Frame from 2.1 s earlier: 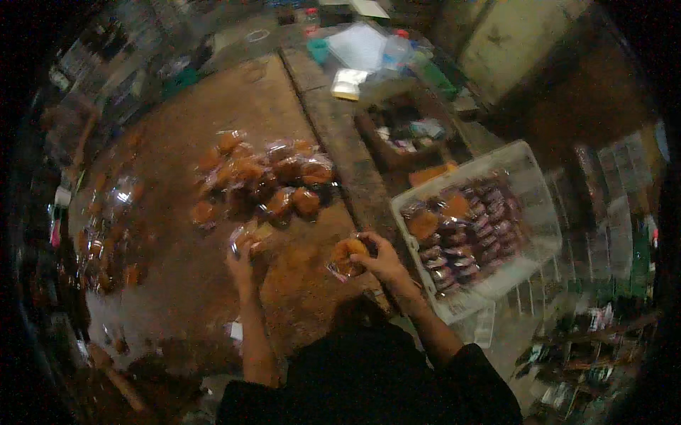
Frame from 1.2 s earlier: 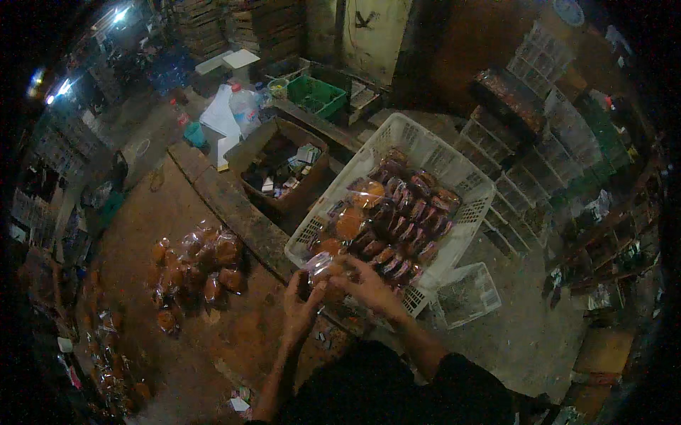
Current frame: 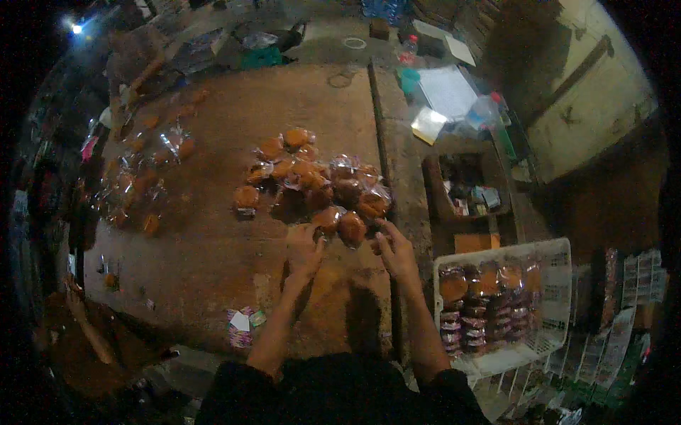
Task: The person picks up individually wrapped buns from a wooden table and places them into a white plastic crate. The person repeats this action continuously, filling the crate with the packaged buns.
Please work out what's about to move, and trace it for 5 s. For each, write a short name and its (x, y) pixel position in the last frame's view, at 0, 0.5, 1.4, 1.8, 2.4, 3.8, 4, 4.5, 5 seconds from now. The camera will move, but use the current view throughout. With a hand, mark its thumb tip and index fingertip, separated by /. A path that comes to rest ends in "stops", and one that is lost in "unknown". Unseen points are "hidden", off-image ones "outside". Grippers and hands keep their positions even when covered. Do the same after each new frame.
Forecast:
wrapped bun: (352, 227) (361, 263) (479, 321) (459, 318) (499, 323) (485, 309) stops
wrapped bun: (326, 221) (328, 263) (390, 295) (436, 311) (455, 314) stops
wrapped bun: (372, 203) (372, 203) (372, 203) (372, 203) (372, 203) (372, 203) (376, 206) (521, 305) (509, 308)
wrapped bun: hidden hidden hidden hidden hidden (305, 192) (307, 196) (343, 233) (485, 311)
left hand: (320, 240)/(315, 228) (335, 270)/(327, 245) (377, 280)/(382, 270) (419, 305)/(416, 285) (431, 350)/(443, 327) (320, 207)/(309, 186) (317, 206)/(311, 189) (340, 232)/(329, 216) (468, 307)/(468, 289)
right hand: (378, 238)/(378, 226) (356, 272)/(360, 250) (470, 325)/(486, 309) (453, 326)/(464, 310) (504, 325)/(516, 315) (369, 214)/(370, 191) (375, 224)/(386, 209) (512, 311)/(525, 310) (483, 322)/(495, 304)

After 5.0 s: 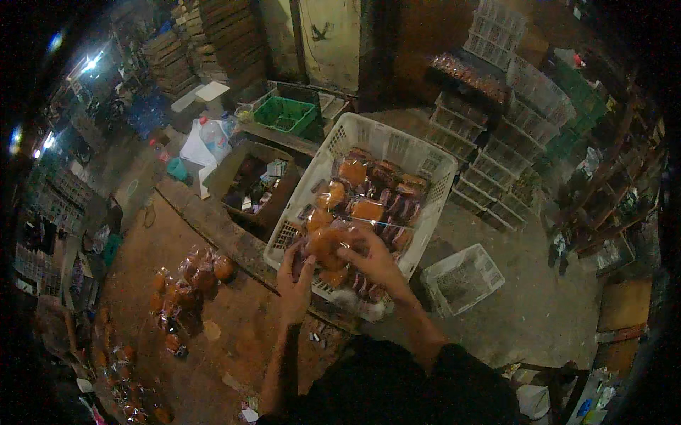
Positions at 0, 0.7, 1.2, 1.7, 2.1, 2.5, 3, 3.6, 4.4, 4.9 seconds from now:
wrapped bun: (330, 244) (376, 184) (377, 184) (384, 186) (380, 183) (384, 187) stops
left hand: (312, 259)/(304, 247) (347, 283)/(341, 258) (348, 283)/(345, 255) (349, 281)/(346, 254) (349, 281)/(345, 254) (348, 280)/(345, 252) (345, 280)/(344, 254) (387, 285)/(389, 275) (313, 318)/(311, 309) (281, 343)/(274, 340)
right hand: (343, 251)/(345, 226) (428, 177)/(429, 172) (374, 204)/(365, 193) (390, 198)/(382, 182) (368, 192)/(360, 175) (345, 221)/(331, 215) (364, 189)/(363, 176) (403, 244)/(404, 237) (415, 189)/(423, 176) (373, 295)/(369, 286)

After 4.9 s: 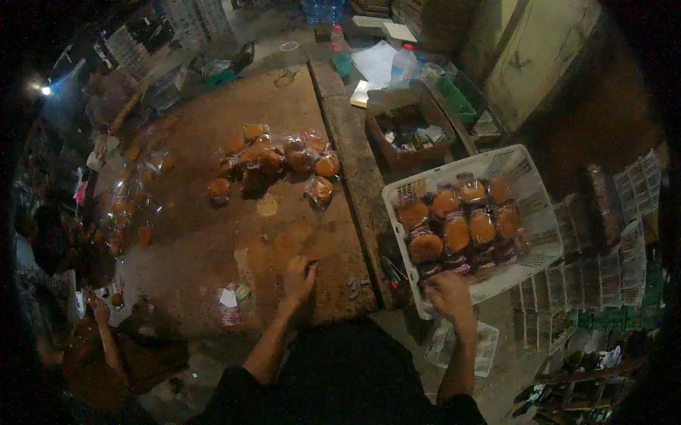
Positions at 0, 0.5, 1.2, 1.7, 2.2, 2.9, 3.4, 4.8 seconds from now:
left hand: (313, 265)/(310, 257) (303, 259)/(295, 250) (296, 249)/(288, 241) (287, 221)/(278, 210) (325, 212)/(318, 203) (348, 234)/(343, 228) (344, 242)/(328, 234) (563, 95)/(562, 95)
right hand: (428, 291)/(431, 282) (462, 288)/(464, 280) (462, 290)/(467, 281) (430, 340)/(431, 344) (441, 338)/(439, 341) (462, 309)/(460, 312) (484, 273)/(484, 275) (506, 200)/(506, 205)

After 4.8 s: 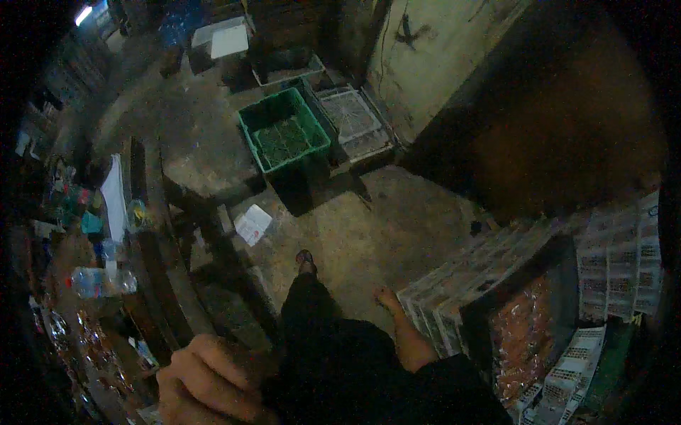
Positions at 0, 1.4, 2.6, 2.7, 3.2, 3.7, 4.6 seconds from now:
white mesh crate lid: (351, 120) (343, 107) (176, 28) (132, 41) hidden hidden outside
left hand: (275, 415)/(280, 410) (260, 224)/(256, 234) (329, 290)/(334, 293) (329, 292)/(335, 295) (320, 338)/(323, 335) outside outside
right hand: (374, 288)/(376, 291) (358, 144)/(357, 151) (244, 76)/(232, 81) (213, 84)/(204, 91) (82, 174)/(77, 167) (74, 267)/(61, 242) outside

